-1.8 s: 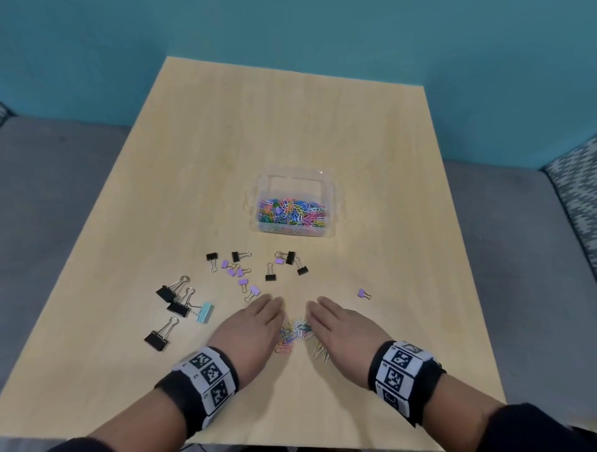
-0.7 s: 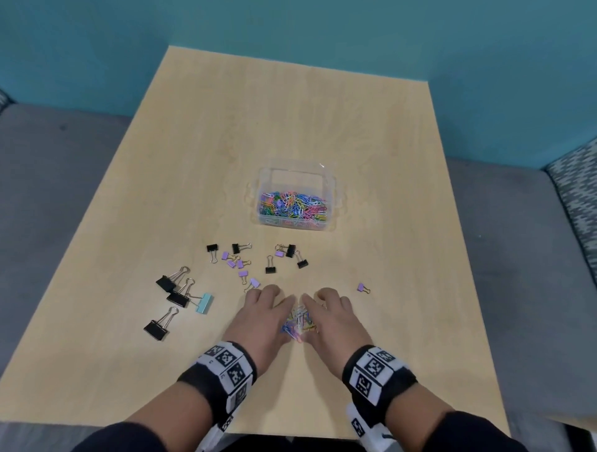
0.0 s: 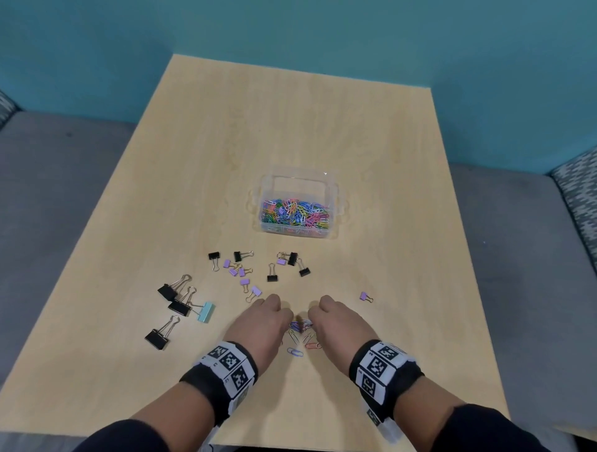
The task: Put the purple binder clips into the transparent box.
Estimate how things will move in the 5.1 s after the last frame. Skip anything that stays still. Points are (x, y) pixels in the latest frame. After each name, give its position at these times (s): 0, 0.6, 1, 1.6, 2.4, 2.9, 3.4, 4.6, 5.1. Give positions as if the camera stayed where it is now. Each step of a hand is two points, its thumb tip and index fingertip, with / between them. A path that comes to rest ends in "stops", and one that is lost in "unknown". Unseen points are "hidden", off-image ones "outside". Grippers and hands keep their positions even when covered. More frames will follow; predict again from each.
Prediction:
bunch of colored paper clips: (300, 330) (298, 330) (298, 330) (303, 336) (299, 341) (293, 331) (298, 335) (304, 334) (294, 343)
left hand: (262, 345)/(272, 337) (276, 307)/(275, 310) (289, 198)/(289, 199) (289, 356)/(296, 330) (288, 364)/(280, 317) (275, 339)/(283, 336) (270, 338)/(272, 338) (278, 343)/(283, 322) (248, 371)/(243, 379)
right hand: (333, 340)/(320, 332) (329, 304)/(331, 309) (318, 202)/(318, 203) (326, 376)/(314, 339) (312, 365)/(324, 314) (324, 343)/(304, 329) (317, 328)/(318, 331) (340, 337)/(317, 311) (376, 381)/(363, 374)

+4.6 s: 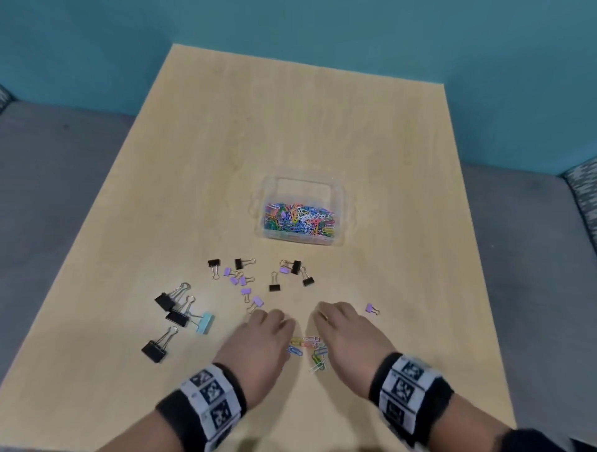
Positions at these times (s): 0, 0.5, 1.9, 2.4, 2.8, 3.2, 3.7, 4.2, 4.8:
bunch of colored paper clips: (307, 349) (296, 357) (302, 340) stops
left hand: (280, 357)/(285, 333) (248, 386)/(243, 395) (279, 339)/(281, 343) (272, 306)/(273, 305) (289, 202)/(293, 198) (271, 202)/(271, 207) (283, 211)/(284, 210) (279, 217)/(284, 214) (278, 209)/(286, 210)
right hand: (345, 351)/(321, 322) (381, 399)/(368, 391) (325, 354)/(321, 350) (328, 308)/(336, 311) (320, 210)/(319, 205) (336, 297)/(342, 300) (355, 353)/(360, 357) (358, 361)/(363, 364) (363, 360)/(371, 366)

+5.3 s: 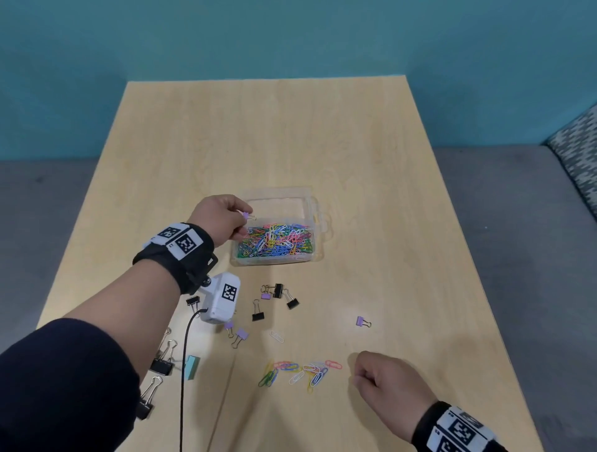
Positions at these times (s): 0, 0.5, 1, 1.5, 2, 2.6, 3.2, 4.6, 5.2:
bunch of colored paper clips: (296, 373) (296, 373) (297, 371) (298, 372) (296, 371) (303, 363) (289, 379) (284, 374) (284, 370)
purple binder clip: (245, 215) (260, 218) stops
left hand: (239, 217)/(250, 215) (251, 317)/(256, 318) (285, 382)/(284, 330) (261, 380)/(279, 372) (265, 369)/(278, 365) (267, 371)/(283, 361) (249, 239)/(249, 226) (270, 369)/(274, 374) (255, 355)/(260, 358)
right hand: (359, 379)/(368, 386) (350, 378)/(346, 373) (304, 387)/(301, 365) (318, 375)/(307, 369) (329, 365)/(320, 367) (327, 356)/(324, 353) (290, 228)/(294, 224) (300, 362)/(296, 360) (310, 348)/(312, 353)

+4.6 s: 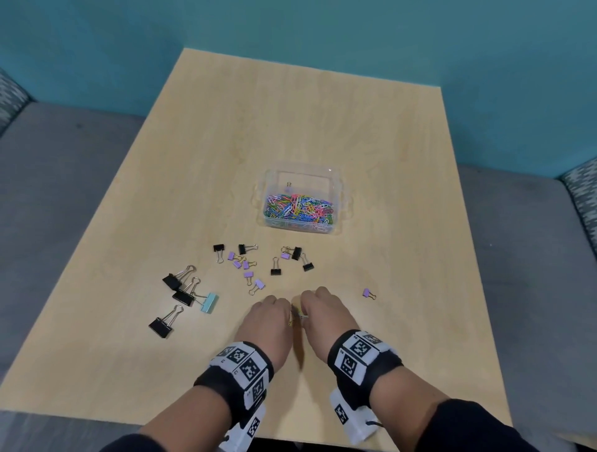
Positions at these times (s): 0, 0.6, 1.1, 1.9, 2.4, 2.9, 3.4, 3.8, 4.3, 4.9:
bunch of colored paper clips: (298, 317) (299, 312) (299, 312) (301, 314) (303, 320) (297, 307) (302, 311) (299, 309) stops
left hand: (281, 317)/(285, 320) (269, 303)/(274, 306) (289, 190)/(290, 194) (289, 332)/(283, 328) (302, 330)/(297, 322) (276, 332)/(286, 326) (288, 300)/(290, 297) (277, 313)/(285, 313) (266, 323)/(284, 315) (281, 310)/(288, 302)
right hand: (309, 316)/(306, 312) (320, 306)/(321, 310) (324, 198)/(323, 199) (318, 323)/(318, 317) (319, 322)/(315, 314) (325, 318)/(316, 316) (327, 321)/(309, 315) (327, 324)/(316, 326) (334, 308)/(329, 309) (322, 312)/(319, 313)

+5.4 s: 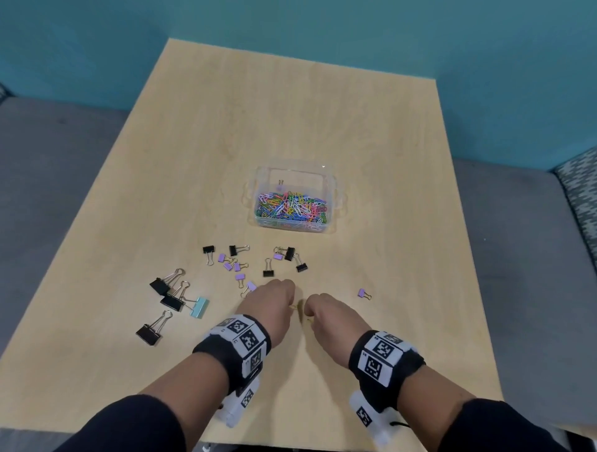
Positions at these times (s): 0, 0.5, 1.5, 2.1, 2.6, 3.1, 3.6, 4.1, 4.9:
large black binder clip: (161, 285) (161, 285) (161, 285) (161, 285) (161, 285) (167, 280) (157, 252) (290, 167) (283, 176)
small black binder clip: (301, 267) (301, 267) (301, 267) (301, 262) (299, 265) (310, 288) hidden hidden hidden
purple binder clip: (363, 294) (361, 292) (357, 289) hidden hidden hidden hidden (340, 262) hidden
left hand: (289, 303)/(288, 301) (287, 315)/(298, 305) (195, 230)/(200, 219) (174, 333)/(159, 316) (131, 314)/(138, 313) (176, 285)/(156, 279) (153, 262)/(145, 260) (283, 168)/(278, 156) (182, 316)/(185, 294)
right hand: (324, 319)/(309, 318) (321, 213)/(312, 211) (361, 292)/(361, 292) (299, 265)/(313, 259) (302, 267)/(310, 265) (311, 281)/(300, 273) (256, 269)/(272, 267) (328, 249)/(335, 251) (298, 164)/(297, 160)

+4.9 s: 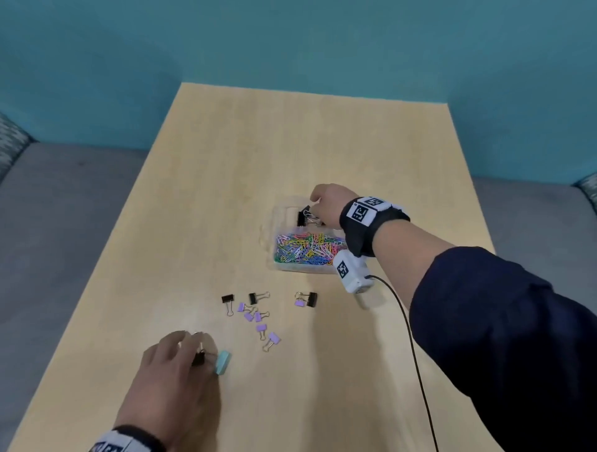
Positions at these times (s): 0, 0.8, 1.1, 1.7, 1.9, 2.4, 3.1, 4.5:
large black binder clip: (199, 357) (202, 356) (202, 354) (173, 371) hidden hidden hidden hidden
teal binder clip: (222, 363) (222, 363) (222, 363) (222, 363) (224, 357) (228, 358) hidden (299, 211)
small black binder clip: (312, 299) (311, 299) (315, 299) hidden hidden hidden (376, 341) hidden
purple binder clip: (299, 303) (299, 303) (299, 303) (299, 303) (292, 299) hidden hidden (325, 216)
left hand: (203, 381)/(206, 353) (208, 360)/(206, 356) (204, 357)/(200, 351) (177, 353)/(178, 350) (224, 371)/(207, 359) (240, 369)/(218, 354) (315, 210)/(301, 190) (219, 324)/(221, 319)
right hand: (317, 206)/(315, 200) (313, 305)/(312, 282) (317, 302)/(319, 295) (307, 292)/(317, 299) (286, 298)/(305, 286) (309, 305)/(307, 302) (365, 331)/(363, 321) (291, 342)/(267, 330)

